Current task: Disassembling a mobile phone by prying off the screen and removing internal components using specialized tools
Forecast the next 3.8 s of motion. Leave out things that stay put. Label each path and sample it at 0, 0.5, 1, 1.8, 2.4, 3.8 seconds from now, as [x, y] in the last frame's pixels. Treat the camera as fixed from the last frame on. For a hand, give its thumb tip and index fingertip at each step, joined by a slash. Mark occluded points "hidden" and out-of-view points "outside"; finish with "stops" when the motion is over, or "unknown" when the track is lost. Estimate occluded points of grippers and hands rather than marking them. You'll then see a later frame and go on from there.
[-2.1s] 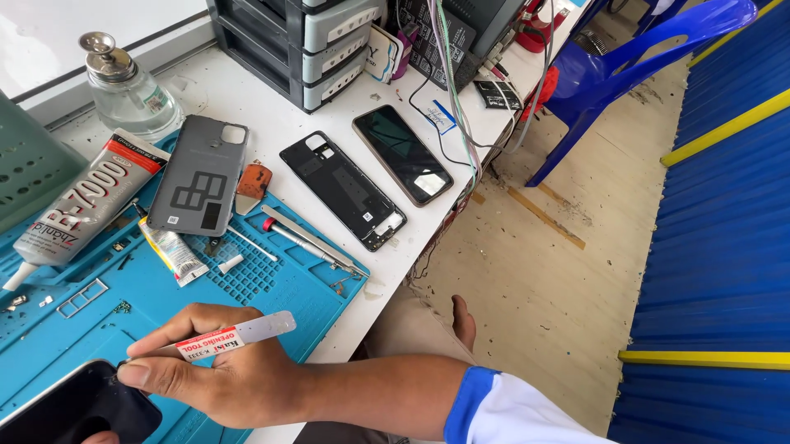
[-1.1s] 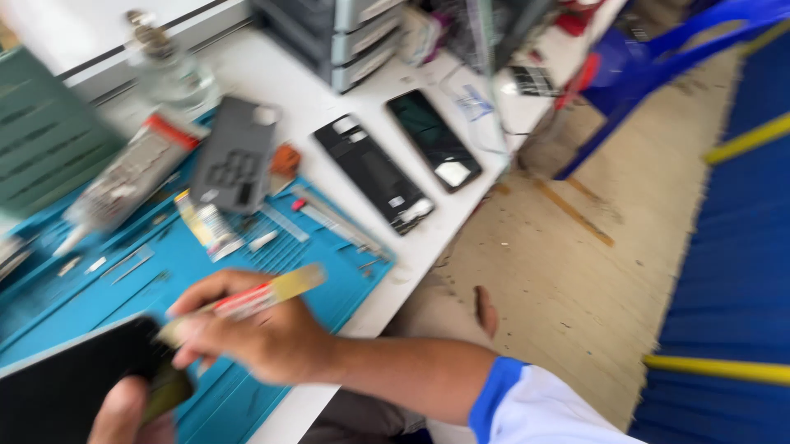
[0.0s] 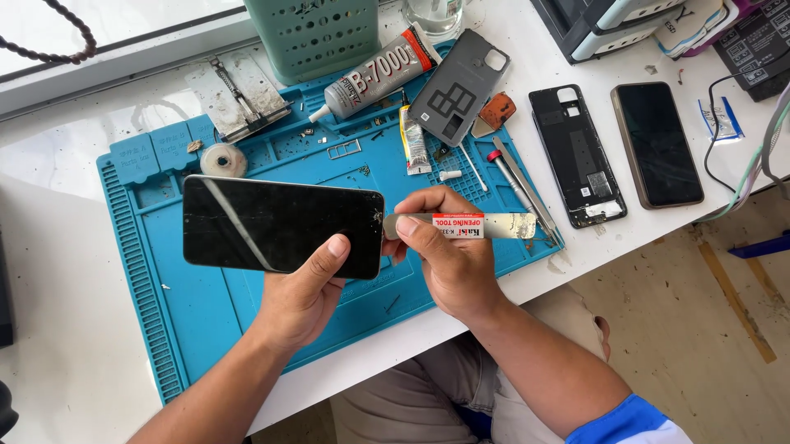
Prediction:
black phone with cracked screen: [283, 227] [274, 267] [290, 270] [293, 237] [291, 232] [301, 229]
metal opening tool with red and white label: [458, 226] [461, 237] [468, 223] [466, 208] [469, 204] [485, 210]
left hand: [351, 239]/[363, 218] [371, 253]/[382, 212] [366, 263]/[374, 215] [352, 247]/[369, 245] [336, 237]/[345, 226] [366, 259]/[369, 251]
right hand: [403, 223]/[400, 213] [401, 218]/[402, 209] [403, 213]/[405, 208] [408, 223]/[407, 219] [415, 213]/[413, 206] [421, 231]/[418, 224]

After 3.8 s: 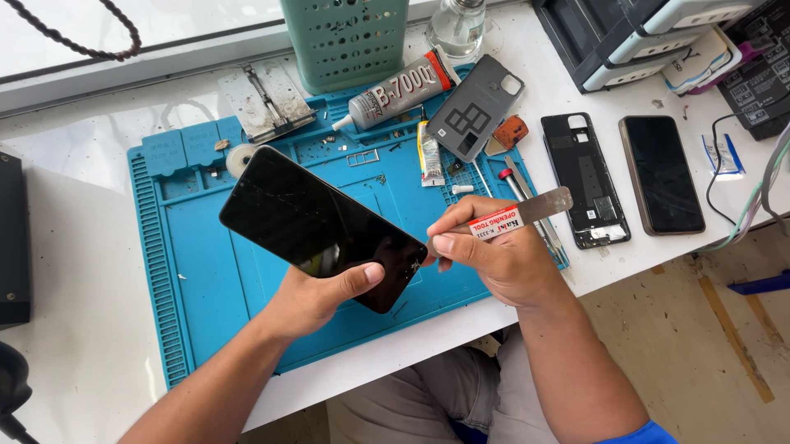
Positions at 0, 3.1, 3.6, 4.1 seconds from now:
black phone with cracked screen: [323, 228] hidden [305, 207] [313, 209]
metal opening tool with red and white label: [499, 222] [457, 266] [450, 261] [448, 261]
right hand: [436, 239]/[433, 232] [395, 267]/[395, 260] [383, 273]/[383, 263] [384, 282]/[382, 276]

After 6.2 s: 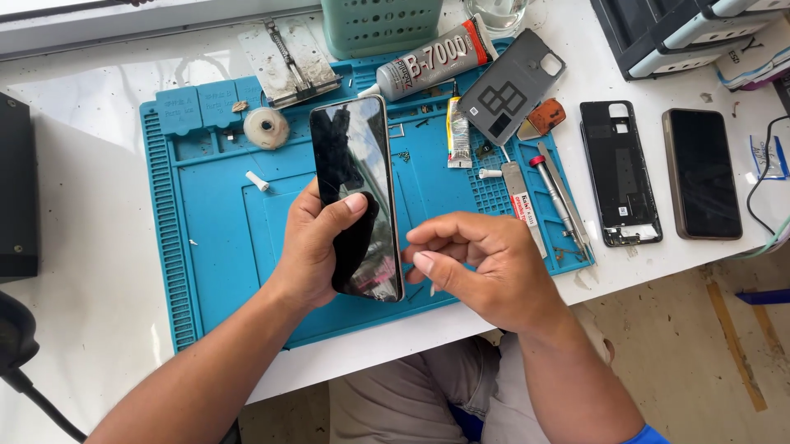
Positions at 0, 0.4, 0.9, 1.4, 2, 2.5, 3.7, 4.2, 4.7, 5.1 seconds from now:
black phone with cracked screen: [357, 199] [363, 203] [360, 203] [360, 202] [360, 202] [368, 209] [369, 209] [373, 211] [381, 217] [381, 215]
left hand: [370, 195]/[357, 197] [380, 205]/[366, 200] [375, 200]/[362, 202] [377, 203]/[360, 201] [371, 204]/[363, 194] [381, 208]/[376, 195] [383, 207]/[381, 192] [385, 209]/[377, 201] [385, 213]/[386, 194] [393, 214]/[385, 202]
right hand: [422, 259]/[412, 245] [415, 257]/[408, 245] [411, 255]/[408, 244] [411, 252]/[409, 240] [411, 246]/[404, 223] [414, 243]/[409, 173] [420, 244]/[411, 175] [421, 250]/[422, 167] [420, 237]/[428, 165] [424, 234]/[431, 164]

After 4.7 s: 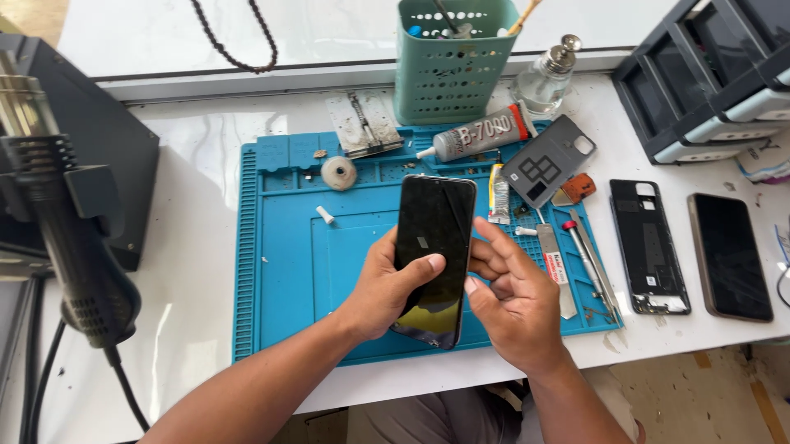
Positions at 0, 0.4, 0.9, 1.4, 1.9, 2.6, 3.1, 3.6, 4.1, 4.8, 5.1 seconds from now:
black phone with cracked screen: [433, 260] [433, 258] [436, 261] [445, 275] [448, 277] [450, 281] [448, 282] [451, 283] [450, 282] [444, 289] [426, 272]
left hand: [438, 257]/[437, 241] [444, 259]/[437, 248] [447, 260]/[441, 251] [456, 277]/[456, 266] [460, 282]/[460, 271] [464, 286]/[461, 275] [462, 286]/[459, 276] [468, 293]/[463, 282] [466, 296]/[460, 283] [444, 296]/[437, 277] [410, 293]/[405, 267]
right hand: [468, 281]/[479, 221] [470, 279]/[481, 221] [475, 280]/[483, 226] [488, 272]/[494, 226] [495, 267]/[499, 225] [502, 263]/[507, 219] [505, 260]/[506, 221] [511, 252]/[506, 217] [507, 254]/[505, 214] stops

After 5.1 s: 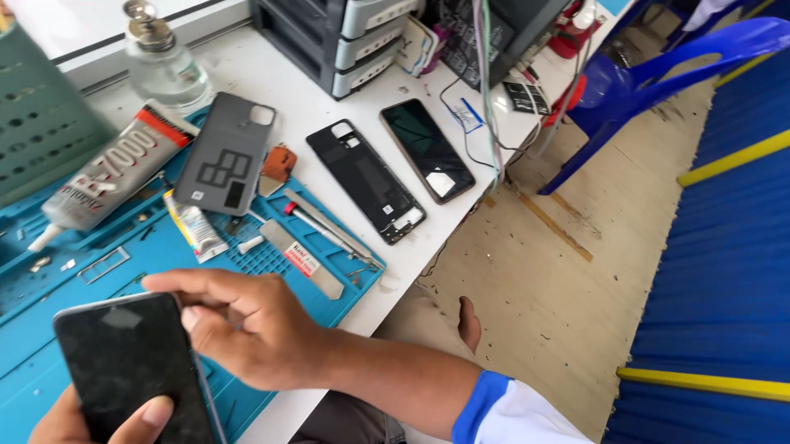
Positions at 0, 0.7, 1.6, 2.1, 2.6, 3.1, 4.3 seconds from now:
black phone with cracked screen: [138, 388] [133, 407] [84, 379] outside outside [11, 412] [115, 389]
small black phone component: hidden outside outside outside [194, 304] [148, 326] [175, 263]
left hand: [166, 400]/[146, 372] [160, 393]/[156, 389] [76, 375]/[91, 352] outside outside [45, 384]/[30, 392] [146, 423]/[79, 321]
right hand: [187, 316]/[151, 283] [183, 312]/[152, 272] [142, 356]/[141, 269] outside/[100, 351] [205, 302]/[188, 289] [154, 328]/[146, 309] [143, 408]/[127, 331]

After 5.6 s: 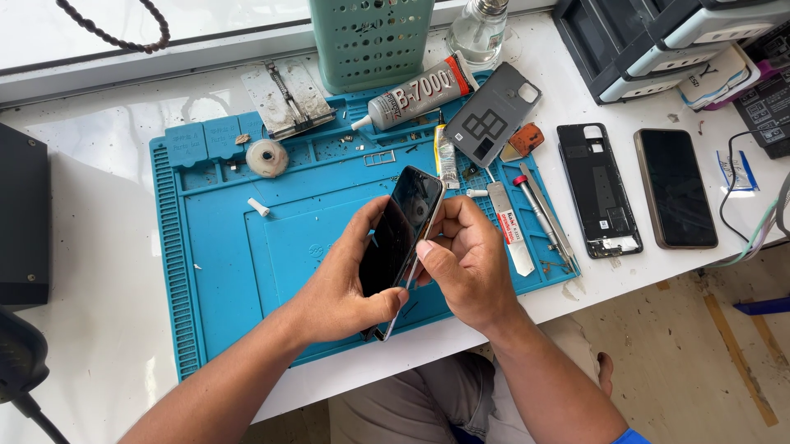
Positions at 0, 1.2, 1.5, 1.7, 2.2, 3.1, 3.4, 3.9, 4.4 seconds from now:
black phone with cracked screen: [397, 252] [401, 263] [400, 263] [400, 263] [395, 242] [396, 241] [398, 246] [372, 250] [370, 251]
left hand: [408, 297]/[397, 201] [407, 300]/[406, 212] [405, 301]/[406, 214] [406, 300]/[405, 214] [401, 284]/[377, 183] [398, 288]/[376, 190] [398, 292]/[379, 193] [352, 249]/[424, 248] [348, 246]/[423, 247]
right hand: [422, 242]/[422, 226] [423, 244]/[426, 232] [424, 244]/[427, 234] [424, 245]/[427, 234] [434, 235]/[442, 182] [462, 216]/[448, 187] [467, 208]/[449, 188] [457, 206]/[442, 183] [454, 207]/[440, 184]

